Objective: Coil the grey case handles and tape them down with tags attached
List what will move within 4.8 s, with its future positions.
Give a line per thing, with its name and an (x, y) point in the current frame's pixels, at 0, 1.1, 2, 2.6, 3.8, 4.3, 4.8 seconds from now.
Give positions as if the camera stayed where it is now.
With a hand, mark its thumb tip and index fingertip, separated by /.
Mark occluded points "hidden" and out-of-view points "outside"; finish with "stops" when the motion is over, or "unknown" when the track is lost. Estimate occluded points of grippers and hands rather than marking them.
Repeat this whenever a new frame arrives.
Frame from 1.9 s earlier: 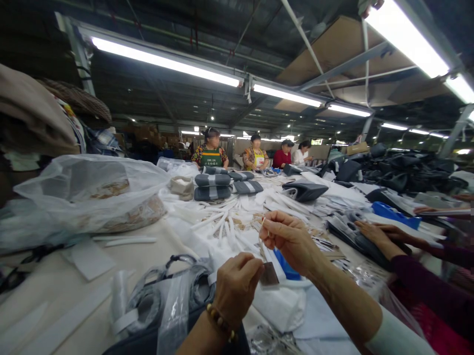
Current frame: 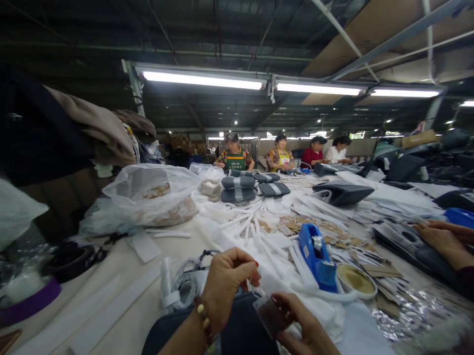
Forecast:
brown paper hang tag: (270, 316) hidden hidden hidden (216, 257) (218, 268) (220, 266)
grey case with coiled handles: (211, 320) hidden (206, 307) (205, 317) (203, 326) stops
right hand: (278, 340)/(270, 300) (230, 231)/(235, 241) (224, 246)/(218, 249) (220, 245)/(219, 247) (218, 257)/(223, 250) (216, 258)/(219, 252) (218, 261)/(217, 255)

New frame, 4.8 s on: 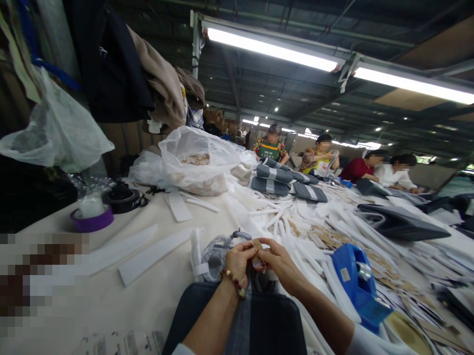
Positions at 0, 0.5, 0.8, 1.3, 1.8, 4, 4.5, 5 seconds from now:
brown paper hang tag: (258, 255) (252, 271) (249, 252) (263, 251) hidden (234, 247) stops
grey case with coiled handles: (238, 311) (240, 308) (240, 306) (243, 307) (237, 320) hidden (231, 287) (238, 289)
white foam strip: (154, 255) (154, 255) (154, 255) (154, 255) (144, 259) hidden hidden (273, 297)
left hand: (260, 248)/(257, 243) (253, 268)/(253, 261) (236, 242)/(242, 236) (257, 245)/(255, 239) (189, 227)/(192, 217) unknown
right hand: (259, 251)/(255, 243) (262, 250)/(251, 244) (259, 248)/(253, 248) (258, 248)/(259, 251) (282, 251)/(281, 248) unknown

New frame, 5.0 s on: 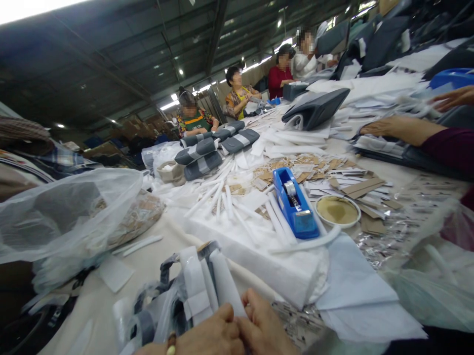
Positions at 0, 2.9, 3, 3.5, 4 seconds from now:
grey case with coiled handles: (181, 323) outside outside outside (169, 334)
white foam strip: (227, 288) (205, 286) (205, 286) hidden hidden
left hand: outside outside/(114, 342) outside/(114, 342) outside/(119, 344) outside/(131, 338)
right hand: (239, 321)/(239, 316) (226, 343)/outside (224, 340)/(231, 353) (220, 351)/outside outside

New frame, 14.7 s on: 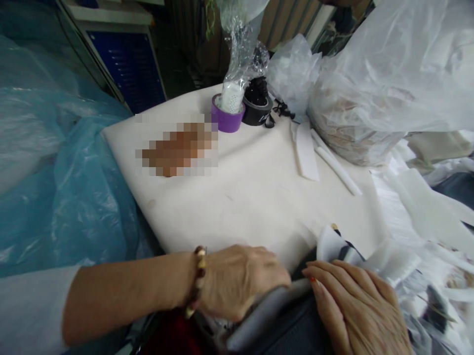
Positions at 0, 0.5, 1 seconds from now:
grey case with coiled handles: (333, 316) (334, 308) (342, 306)
white foam strip: (270, 306) (290, 291) (296, 290)
left hand: (274, 282)/(292, 281) (259, 351)/(238, 347) (272, 339)/(246, 342)

